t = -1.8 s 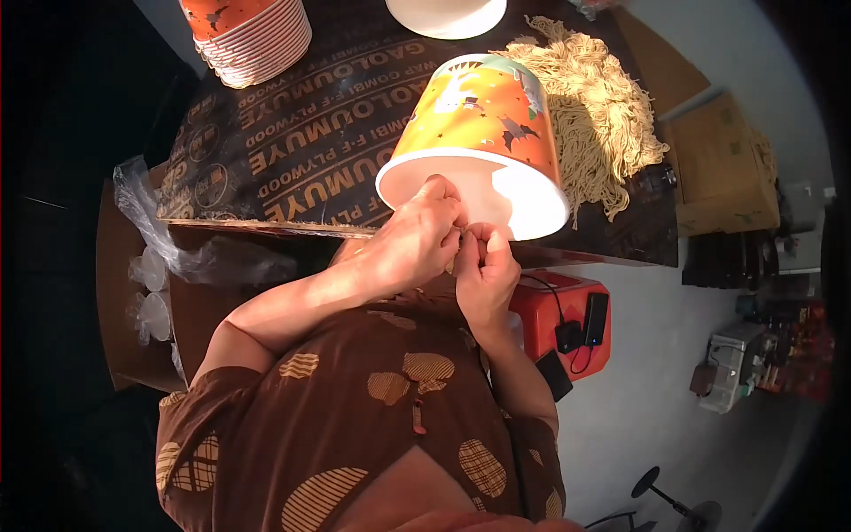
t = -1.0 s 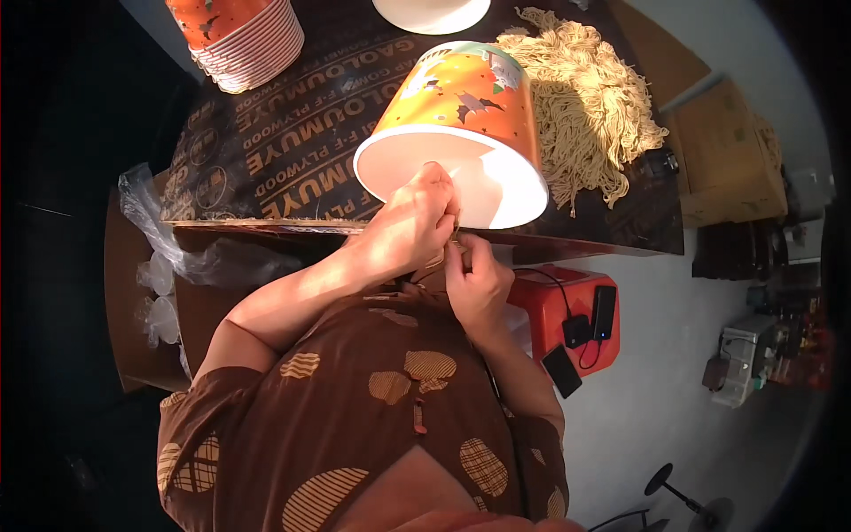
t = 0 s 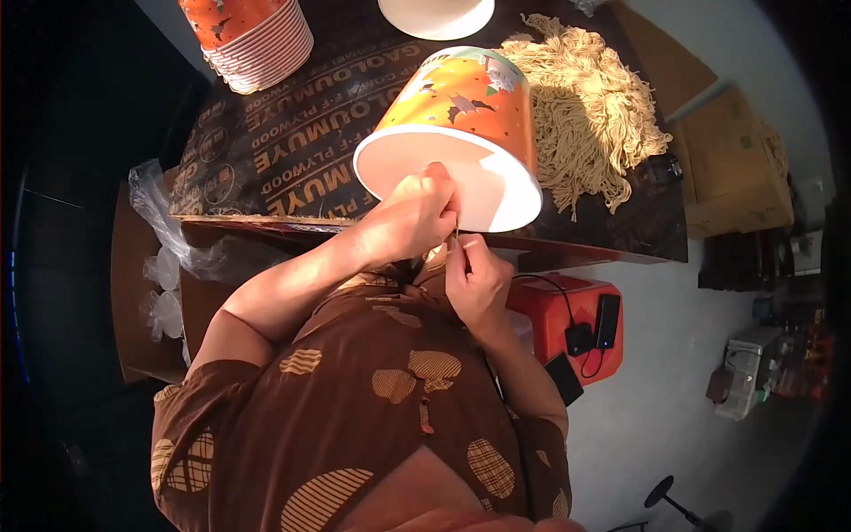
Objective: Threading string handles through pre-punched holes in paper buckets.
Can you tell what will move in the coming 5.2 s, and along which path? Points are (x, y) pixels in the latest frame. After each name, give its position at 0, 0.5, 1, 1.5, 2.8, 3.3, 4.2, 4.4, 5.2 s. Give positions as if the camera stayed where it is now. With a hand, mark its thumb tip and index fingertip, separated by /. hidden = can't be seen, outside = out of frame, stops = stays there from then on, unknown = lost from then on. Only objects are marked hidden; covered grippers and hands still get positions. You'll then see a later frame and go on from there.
orange printed paper bucket: (455, 132) (453, 131) (448, 116) (437, 105) (404, 151) (379, 153) (390, 156) stops
beige string handle: (456, 233) (453, 248) (441, 241) hidden (380, 246) (357, 251) (361, 257) (362, 258) (378, 243)
left hand: (449, 211)/(445, 211) (443, 207)/(441, 206) (434, 189)/(434, 189) (482, 204)/(521, 139) (377, 224)/(408, 228) (359, 228)/(384, 228) (363, 232)/(393, 247) (364, 232)/(396, 246) (371, 225)/(401, 230)
right hand: (455, 241)/(460, 248) (451, 261)/(459, 272) (435, 279)/(448, 281) (424, 283)/(422, 275) (536, 270)/(536, 257) (551, 266)/(553, 253) (437, 287)/(443, 291) (433, 284)/(440, 291) (452, 256)/(445, 262)

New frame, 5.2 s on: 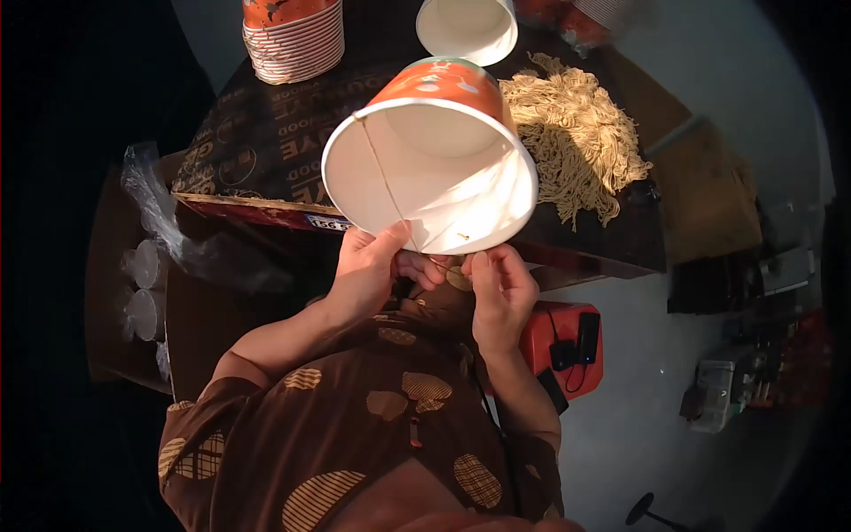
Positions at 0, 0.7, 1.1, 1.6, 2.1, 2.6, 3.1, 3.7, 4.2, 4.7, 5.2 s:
orange printed paper bucket: (432, 152) (482, 162) (475, 160) (460, 159) (466, 160) (456, 158) (449, 156) (448, 156) (448, 155) (450, 160) (446, 146)
beige string handle: (408, 237) (423, 244) (439, 246) (422, 210) (449, 235) (462, 224) (449, 235) (447, 241) (444, 247) (451, 251) (441, 252)
left hand: (404, 219)/(429, 227) (407, 260)/(419, 246) (437, 280)/(446, 269) (463, 253)/(472, 229) (421, 237)/(443, 194) (457, 236)/(460, 226) (460, 236)/(459, 231) (447, 234)/(452, 227) (458, 237)/(455, 231) (458, 229)/(460, 220) (471, 211)/(466, 221)
right hand: (479, 252)/(470, 258) (507, 237)/(497, 257) (499, 239)/(488, 257) (484, 241)/(474, 257) (483, 242)/(473, 258) (479, 242)/(471, 258) (479, 240)/(470, 255) (475, 239)/(469, 254) (475, 237)/(473, 249) (477, 235)/(470, 249) (483, 224)/(475, 246)

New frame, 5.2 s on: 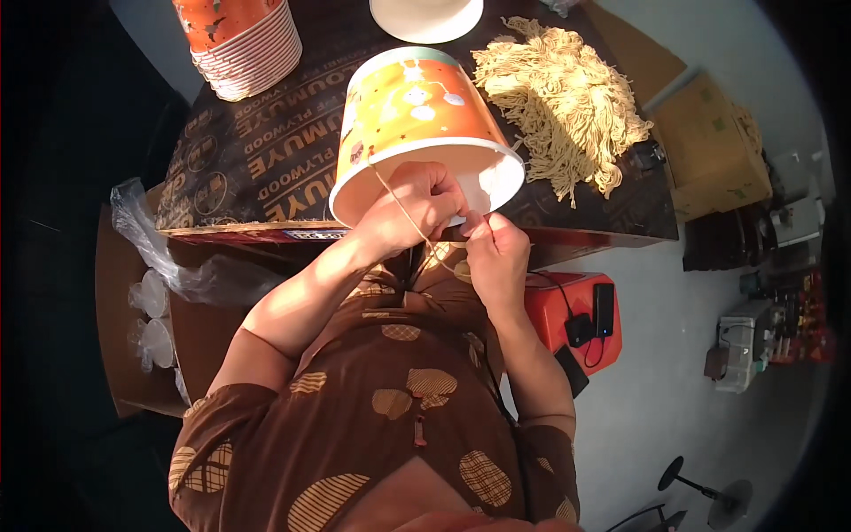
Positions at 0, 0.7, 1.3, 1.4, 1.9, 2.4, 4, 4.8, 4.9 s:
orange printed paper bucket: (420, 133) (438, 130) (443, 126) (444, 125) (440, 126) (440, 126) (444, 126) (433, 126) (432, 127)
beige string handle: (431, 247) (438, 243) (438, 243) (435, 242) (426, 241) (430, 236) (429, 243) (405, 255) (403, 256)
left hand: (456, 200)/(452, 212) (461, 212)/(459, 212) (469, 214)/(464, 211) (467, 215)/(463, 213) (459, 222)/(457, 219) (453, 214)/(452, 216) (457, 224)/(472, 205) (447, 231)/(458, 213) (448, 223)/(456, 211)
right hand: (473, 211)/(468, 235) (479, 227)/(475, 233) (489, 225)/(490, 220) (486, 226)/(488, 214) (481, 222)/(478, 202) (471, 228)/(470, 224) (483, 223)/(488, 204) (467, 223)/(465, 209) (468, 221)/(471, 215)

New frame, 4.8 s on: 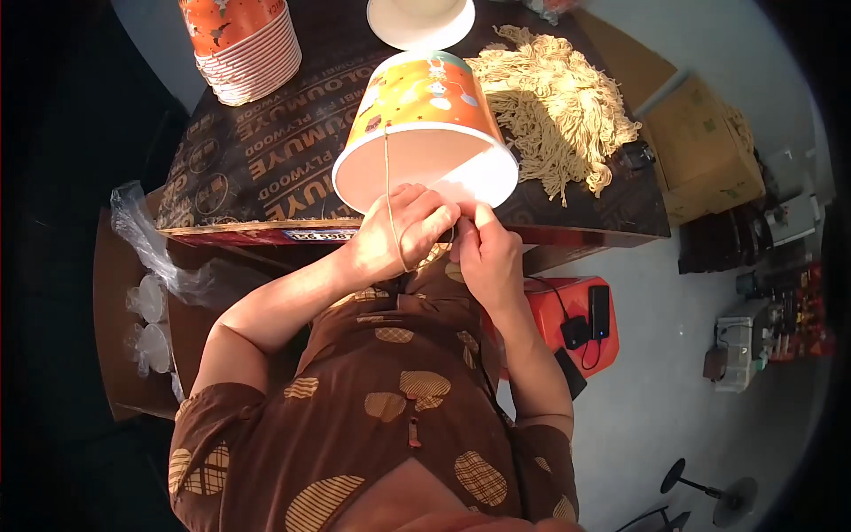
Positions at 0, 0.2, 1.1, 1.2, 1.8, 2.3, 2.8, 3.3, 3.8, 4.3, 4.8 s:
beige string handle: (400, 255) (399, 256) (417, 245) (415, 243) (413, 246) (413, 244) (413, 246) (413, 249) (410, 250) (425, 251) (431, 247)
left hand: (441, 231)/(451, 213) (441, 223)/(449, 210) (438, 197)/(433, 197) (440, 200)/(431, 201) (446, 213)/(437, 219) (448, 214)/(441, 219) (450, 212)/(437, 219) (448, 215)/(439, 215) (434, 213)/(442, 207) (446, 220)/(444, 216) (449, 217)/(446, 215)
right hand: (460, 223)/(458, 210) (461, 221)/(464, 215) (459, 242)/(462, 241) (459, 239)/(460, 242) (456, 234)/(469, 219) (467, 238)/(472, 230) (459, 228)/(464, 225) (459, 228)/(469, 207) (466, 233)/(470, 234) (472, 240)/(472, 242) (463, 248)/(464, 233)

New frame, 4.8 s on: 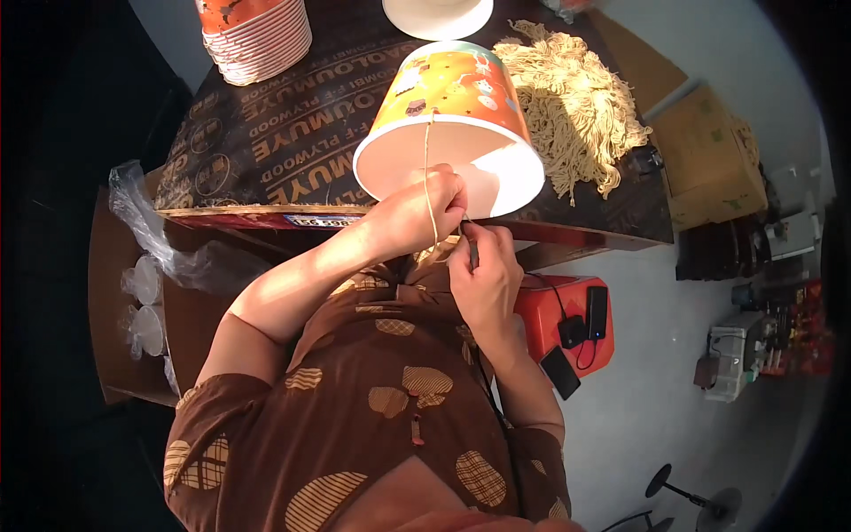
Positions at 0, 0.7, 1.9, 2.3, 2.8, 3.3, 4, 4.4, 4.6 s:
right hand: (469, 242)/(470, 227) (467, 239)/(467, 227) (466, 222)/(475, 226) (469, 219)/(476, 218) (469, 217)/(476, 214) (459, 222)/(471, 212) stops

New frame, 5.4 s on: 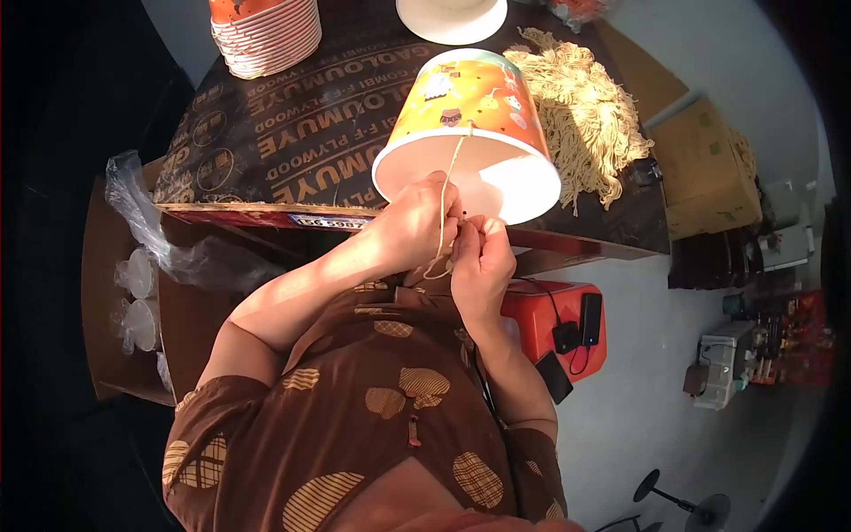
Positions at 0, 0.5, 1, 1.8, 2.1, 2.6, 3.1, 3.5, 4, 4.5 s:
orange printed paper bucket: (468, 132) (468, 132) (465, 131) (457, 128) (457, 129) (451, 128) (455, 129) (457, 130) (373, 232) (326, 252)
left hand: (449, 222)/(450, 213) (452, 222)/(453, 213) (450, 217)/(450, 210) (451, 215)/(450, 210) (450, 214)/(447, 211) (451, 206)/(448, 206) (454, 203)/(450, 205) (449, 243)/(445, 238) (276, 235)/(275, 122) (249, 283)/(264, 174)
right hand: (464, 225)/(467, 226) (465, 225)/(468, 226) (466, 224)/(470, 226) (462, 237)/(469, 231) (455, 251)/(462, 241) (463, 254)/(464, 248) (454, 256)/(455, 249) (497, 214)/(492, 237) (466, 251)/(469, 238) (447, 260)/(454, 228)

